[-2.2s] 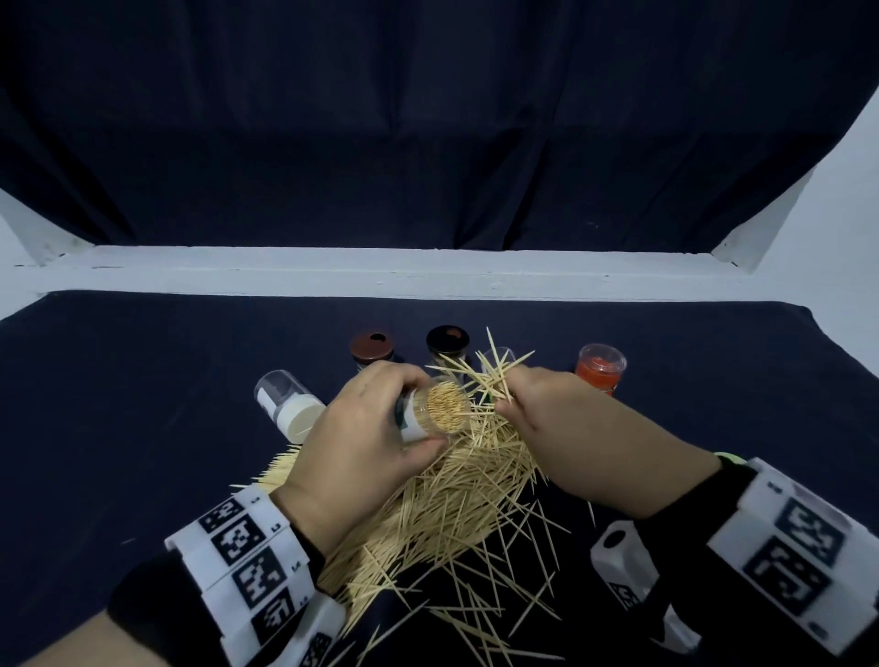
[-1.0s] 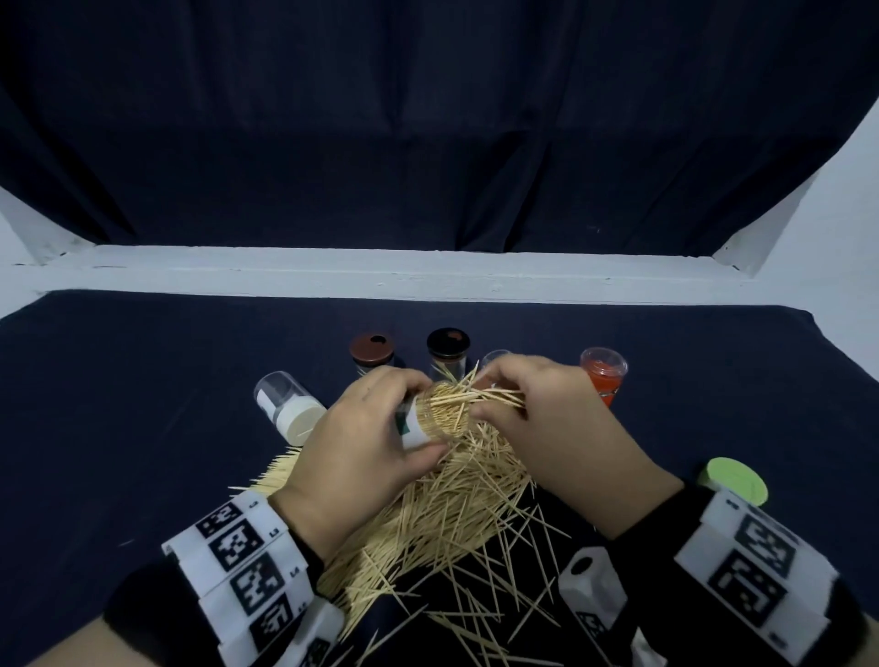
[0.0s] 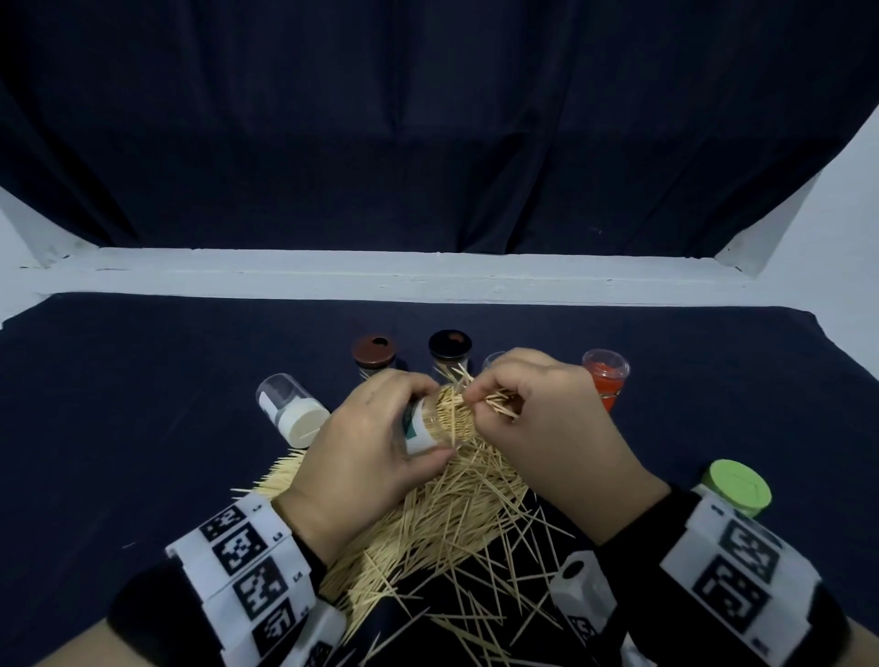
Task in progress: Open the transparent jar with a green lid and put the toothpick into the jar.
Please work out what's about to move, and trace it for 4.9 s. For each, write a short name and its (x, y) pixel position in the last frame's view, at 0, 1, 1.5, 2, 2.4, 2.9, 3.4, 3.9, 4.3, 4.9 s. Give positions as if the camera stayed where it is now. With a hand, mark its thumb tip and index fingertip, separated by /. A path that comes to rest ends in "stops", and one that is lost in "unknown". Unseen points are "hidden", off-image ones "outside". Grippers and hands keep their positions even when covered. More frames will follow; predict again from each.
bunch of toothpicks: (475, 399) (469, 405) (457, 404) (463, 402) (459, 402) (465, 426) (457, 408) (457, 409) hidden hidden
left hand: (456, 456)/(443, 392) (465, 460)/(449, 395) (473, 457)/(451, 398) (473, 457)/(450, 394) (469, 456)/(451, 392) (474, 467)/(461, 400) (464, 448)/(447, 383) stops
right hand: (483, 405)/(469, 399) (460, 413)/(450, 393) (458, 415)/(455, 409) (466, 400)/(467, 387) (459, 396)/(459, 381) (451, 378)/(461, 393) (465, 393)/(457, 367) (462, 413)/(477, 368) (455, 411)/(444, 397) (461, 394)/(456, 390)

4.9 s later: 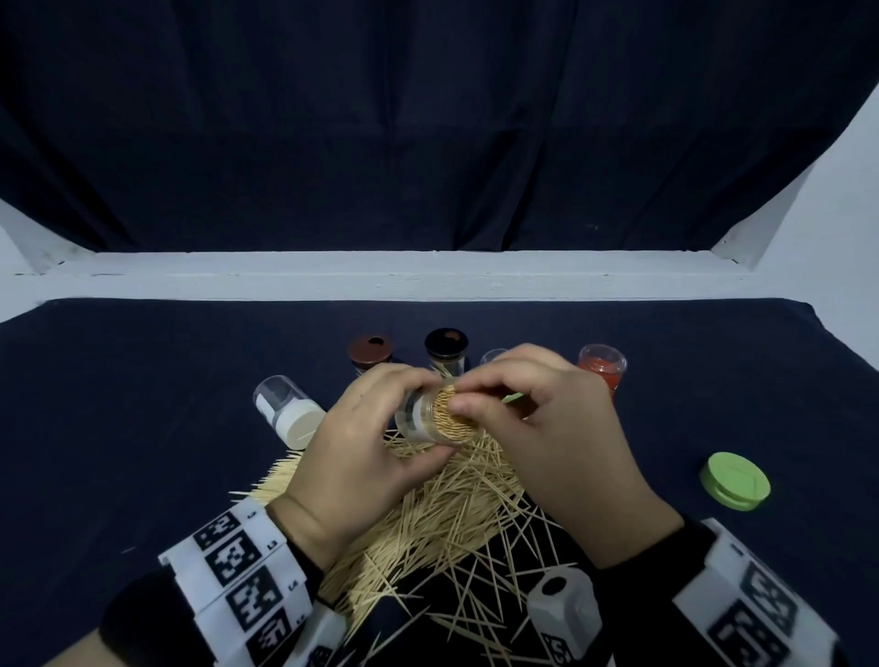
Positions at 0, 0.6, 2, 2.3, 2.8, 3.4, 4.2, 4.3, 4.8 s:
transparent toothpick jar for green lid: (434, 414) (426, 410) (442, 418) (449, 425) (444, 421) (448, 425) stops
small bunch of toothpicks: hidden hidden hidden hidden hidden (503, 605) (479, 595) (475, 586) (524, 489)
left hand: (460, 446)/(446, 378) (455, 441)/(439, 377) (458, 454)/(444, 387) (463, 457)/(451, 393) (459, 452)/(445, 392) (460, 455)/(449, 395) stops
right hand: (456, 392)/(451, 388) (433, 417)/(434, 410) (592, 538)/(604, 496) (568, 646)/(578, 535) outside/(489, 608) (498, 589)/(524, 530) (504, 583)/(512, 602) (506, 572)/(510, 589) (524, 492)/(536, 507)

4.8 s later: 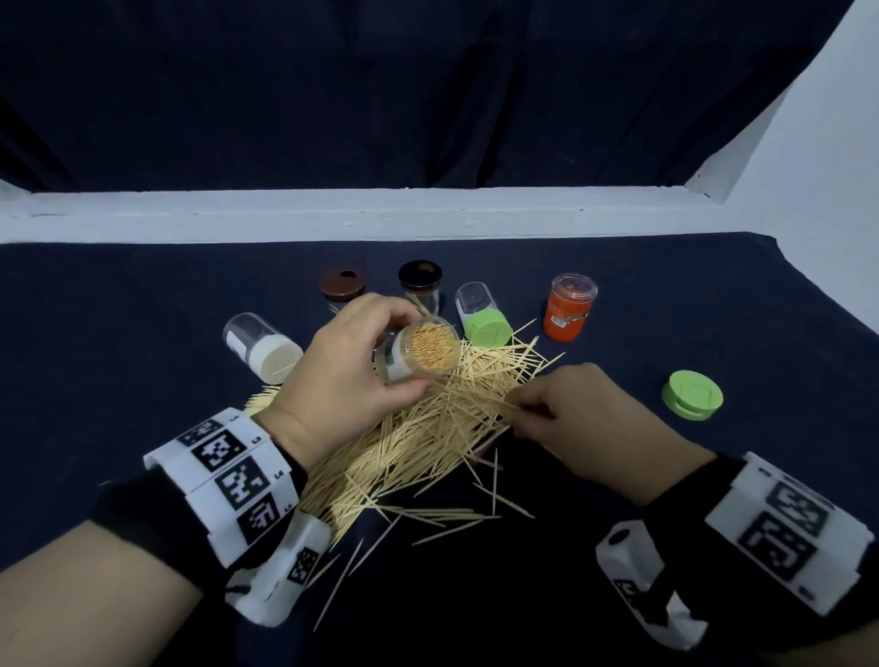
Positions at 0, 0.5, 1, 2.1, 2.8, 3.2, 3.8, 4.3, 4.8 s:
transparent toothpick jar for green lid: (419, 351) (415, 347) (410, 344) (412, 334) (415, 333) (413, 341) (417, 344) (419, 345) (417, 337)
small bunch of toothpicks: (496, 403) (459, 337) (428, 327) (440, 321) (442, 316) (444, 329) (433, 334) hidden hidden
left hand: (435, 378)/(422, 321) (425, 376)/(424, 318) (436, 371)/(426, 315) (437, 362)/(420, 302) (437, 359)/(420, 299) (438, 366)/(427, 310) (444, 375)/(435, 309) (446, 377)/(439, 309) (441, 368)/(429, 301)
right hand: (496, 405)/(508, 420) (492, 332)/(480, 345) (437, 321)/(425, 316) (434, 319)/(431, 313) (438, 320)/(442, 287) (434, 337)/(431, 315) (423, 346)/(440, 325) (420, 339)/(437, 334) (442, 326)/(437, 321)

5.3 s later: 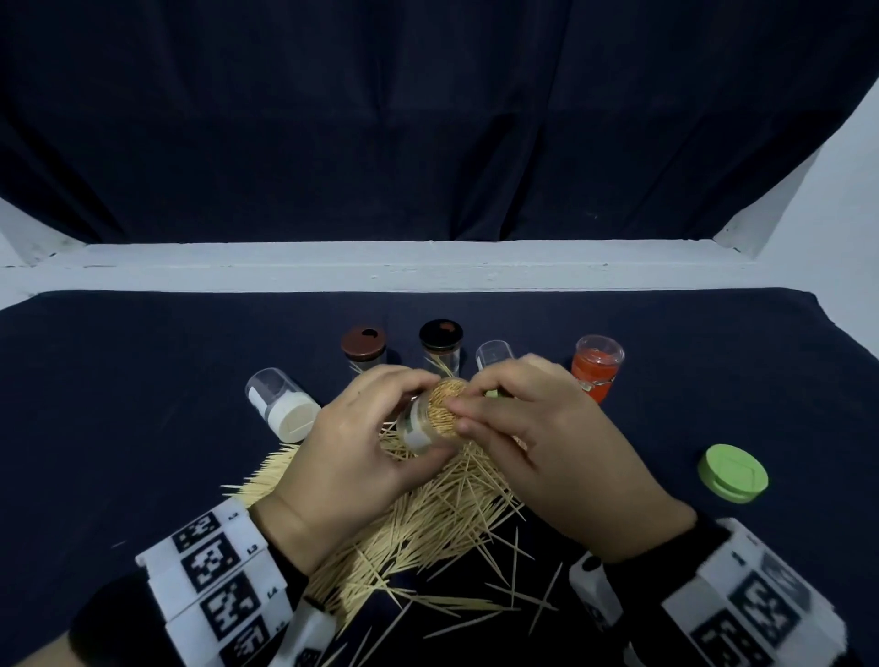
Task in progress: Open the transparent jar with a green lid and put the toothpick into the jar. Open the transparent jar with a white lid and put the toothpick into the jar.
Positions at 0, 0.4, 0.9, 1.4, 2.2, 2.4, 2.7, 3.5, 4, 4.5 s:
transparent toothpick jar for green lid: (431, 417) (431, 415) (420, 405) (453, 398) (480, 375) (486, 386) (494, 400) (521, 405) (621, 428) (666, 438)
green jar lid: (733, 473) (733, 473) (733, 473) (733, 473) (625, 381) (562, 353) (535, 367) (553, 377) (649, 394) (675, 411)
left hand: (459, 448)/(442, 382) (459, 447)/(442, 376) (444, 434)/(431, 367) (469, 434)/(454, 355) (500, 404)/(486, 312) (508, 416)/(494, 338) (495, 410)/(522, 349) (556, 435)/(537, 334) (567, 447)/(533, 376) (520, 459)/(496, 395)
right hand: (459, 414)/(442, 400) (458, 432)/(433, 410) (440, 456)/(411, 397) (676, 431)/(671, 377) (598, 411)/(608, 332) (545, 401)/(537, 300) (524, 411)/(500, 311) (527, 381)/(515, 374) (610, 400)/(631, 376) (651, 429)/(681, 395)

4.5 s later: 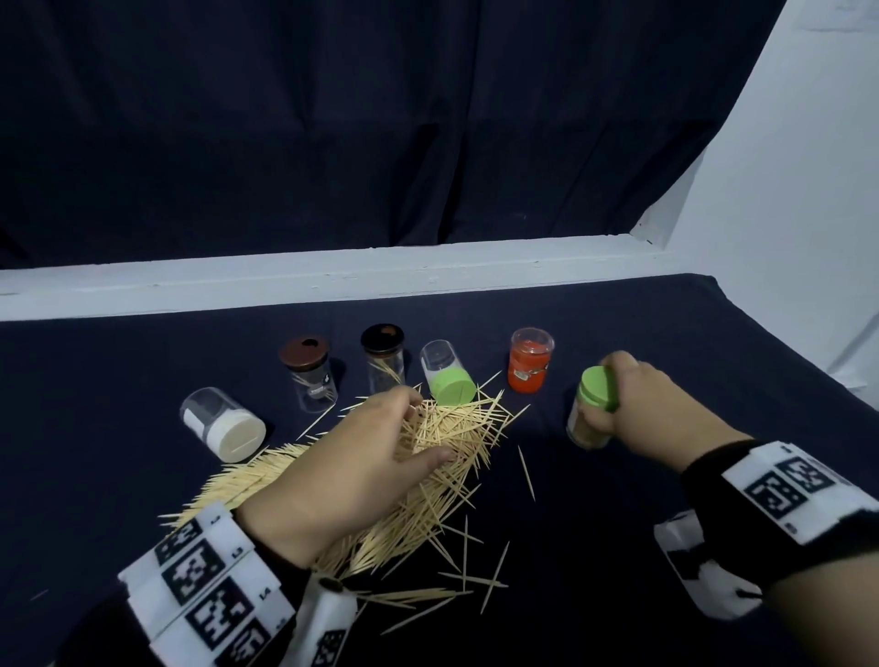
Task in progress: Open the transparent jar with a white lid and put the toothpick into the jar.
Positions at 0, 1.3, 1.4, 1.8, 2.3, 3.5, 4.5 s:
transparent jar for white lid: (213, 415) (209, 395) (217, 385) (329, 443) (396, 458) (221, 461) (276, 474)
white jar lid: (238, 435) (238, 386) (250, 371) (380, 428) (484, 418) hidden hidden
left hand: (460, 447)/(436, 390) (233, 427)/(231, 373) (257, 419)/(241, 357) (394, 503)/(368, 414) (438, 482)/(430, 452) (269, 475)/(227, 448) (316, 489)/(276, 450)
right hand: (580, 408)/(604, 375) (519, 560)/(484, 487) (511, 521)/(485, 485) (384, 441)/(384, 387) (464, 468)/(451, 379) (422, 513)/(385, 424) (420, 443)/(395, 442)

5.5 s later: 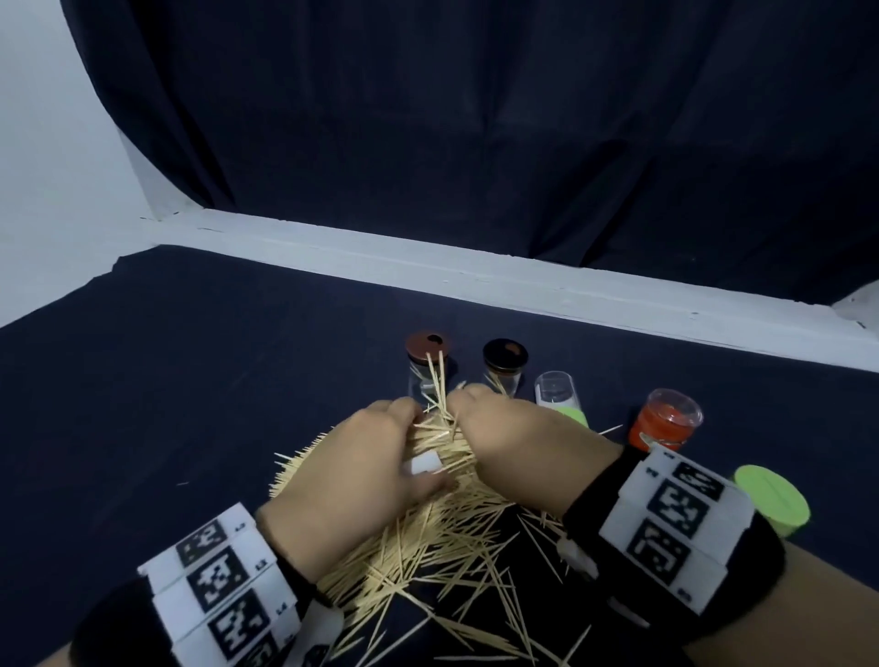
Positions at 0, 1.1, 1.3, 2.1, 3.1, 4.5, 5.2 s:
transparent jar for white lid: (426, 450) (429, 448) (426, 443) (416, 432) (421, 411) (425, 408) (418, 406)
large bunch of toothpicks: (439, 417) (462, 433) (453, 421) (440, 423) (430, 412) (437, 412) (427, 408)
left hand: (456, 474)/(432, 423) (461, 470)/(437, 421) (456, 463)/(430, 416) (456, 460)/(427, 404) (434, 443)/(420, 378) (441, 442)/(427, 371) (435, 439)/(416, 373)
right hand: (488, 434)/(454, 416) (481, 410)/(462, 408) (451, 426)/(453, 363) (437, 447)/(436, 416) (433, 442)/(425, 404) (457, 406)/(447, 392) (450, 424)/(429, 408)

